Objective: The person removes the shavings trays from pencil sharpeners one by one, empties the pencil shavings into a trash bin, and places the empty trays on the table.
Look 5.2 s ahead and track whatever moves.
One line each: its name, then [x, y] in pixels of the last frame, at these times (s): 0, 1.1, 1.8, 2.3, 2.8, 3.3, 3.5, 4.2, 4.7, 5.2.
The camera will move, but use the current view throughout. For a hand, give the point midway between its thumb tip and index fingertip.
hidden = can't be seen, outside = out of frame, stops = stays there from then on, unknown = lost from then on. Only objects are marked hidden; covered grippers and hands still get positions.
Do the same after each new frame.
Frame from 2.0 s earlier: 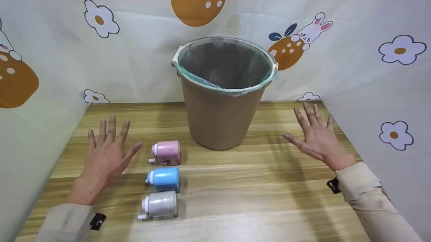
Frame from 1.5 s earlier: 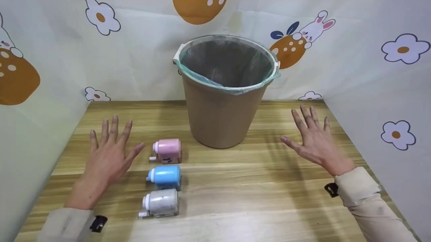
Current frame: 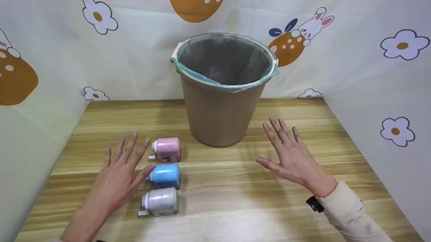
gray pencil sharpener: [162, 201] [162, 201] [162, 201] [162, 201] [162, 201] [162, 201] [163, 200] [164, 194] [165, 191] [165, 189]
left hand: [150, 155] [151, 175] [157, 191] [160, 200] [164, 203] [165, 202] [165, 201] [165, 194] [166, 192] [166, 191]
right hand: [259, 144] [232, 164] [215, 176] [205, 182] [201, 188] [196, 192] [193, 192] [186, 195] [179, 194] [175, 194]

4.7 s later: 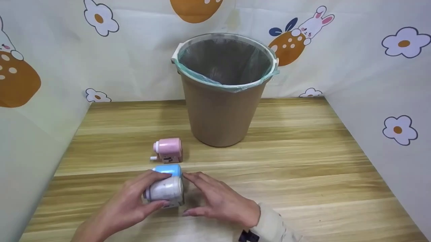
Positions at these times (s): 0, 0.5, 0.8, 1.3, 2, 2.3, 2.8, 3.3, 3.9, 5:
gray pencil sharpener: [166, 192] [167, 189] [167, 190] [169, 189] [170, 189] [171, 189] [170, 190] [165, 191] [163, 193] [162, 201]
clear gray shavings tray: hidden hidden hidden hidden hidden hidden [188, 194] [193, 193] [199, 186] [218, 159]
left hand: [168, 192] [168, 191] [169, 192] [170, 192] [171, 191] [173, 191] [172, 192] [167, 193] [167, 195] [166, 202]
right hand: [181, 194] [177, 194] [177, 195] [176, 194] [178, 194] [180, 193] [184, 195] [197, 195] [205, 189] [223, 162]

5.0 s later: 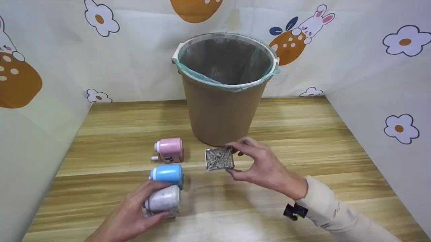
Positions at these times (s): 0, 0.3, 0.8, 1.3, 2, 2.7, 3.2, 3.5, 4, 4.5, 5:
clear gray shavings tray: [219, 159] [223, 151] [234, 123] [238, 93] [238, 62] [239, 57] [240, 55] [243, 48] [246, 40] [245, 42] [251, 50]
right hand: [224, 161] [229, 154] [240, 127] [246, 98] [245, 67] [244, 58] [243, 56] [238, 52] [247, 46] [248, 48] [249, 50]

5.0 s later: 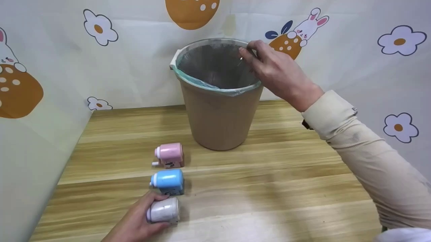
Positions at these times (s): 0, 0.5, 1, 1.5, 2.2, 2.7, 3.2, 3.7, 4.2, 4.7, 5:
clear gray shavings tray: [246, 55] [243, 62] [246, 67] [245, 73] [251, 90] [249, 108] [246, 127] [242, 145] [238, 159] [236, 173] [235, 180]
right hand: [244, 55] [251, 61] [252, 69] [251, 78] [255, 96] [253, 113] [250, 131] [246, 150] [243, 164] [239, 177] [238, 184]

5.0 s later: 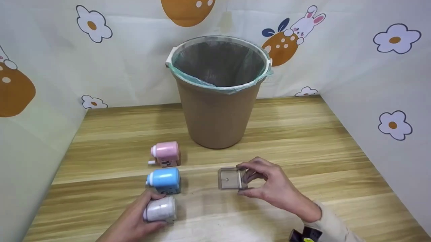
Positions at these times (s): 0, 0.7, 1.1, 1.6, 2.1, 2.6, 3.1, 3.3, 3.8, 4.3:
clear gray shavings tray: [232, 179] [228, 192] [228, 198] [225, 205] [224, 209] stops
left hand: [163, 214] [163, 214] [162, 214] [162, 214] [162, 215] [163, 215] [163, 213] [163, 212] [164, 211] [162, 204]
right hand: [235, 182] [231, 194] [231, 200] [228, 208] stops

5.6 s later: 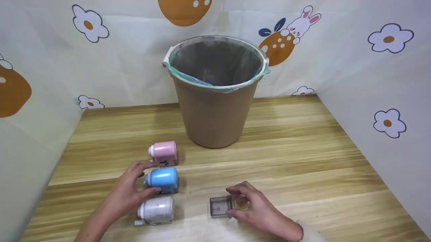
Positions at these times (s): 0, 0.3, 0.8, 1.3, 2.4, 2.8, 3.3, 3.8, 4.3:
blue pencil sharpener: [162, 179] [162, 179] [163, 179] [163, 179] [162, 171] [164, 169] stops
left hand: [156, 180] [158, 180] [160, 180] [161, 179] [160, 171] [162, 169] stops
right hand: [224, 203] [222, 199] [217, 195] [213, 191] [200, 181] [192, 177] [186, 175] [178, 173] [175, 175]

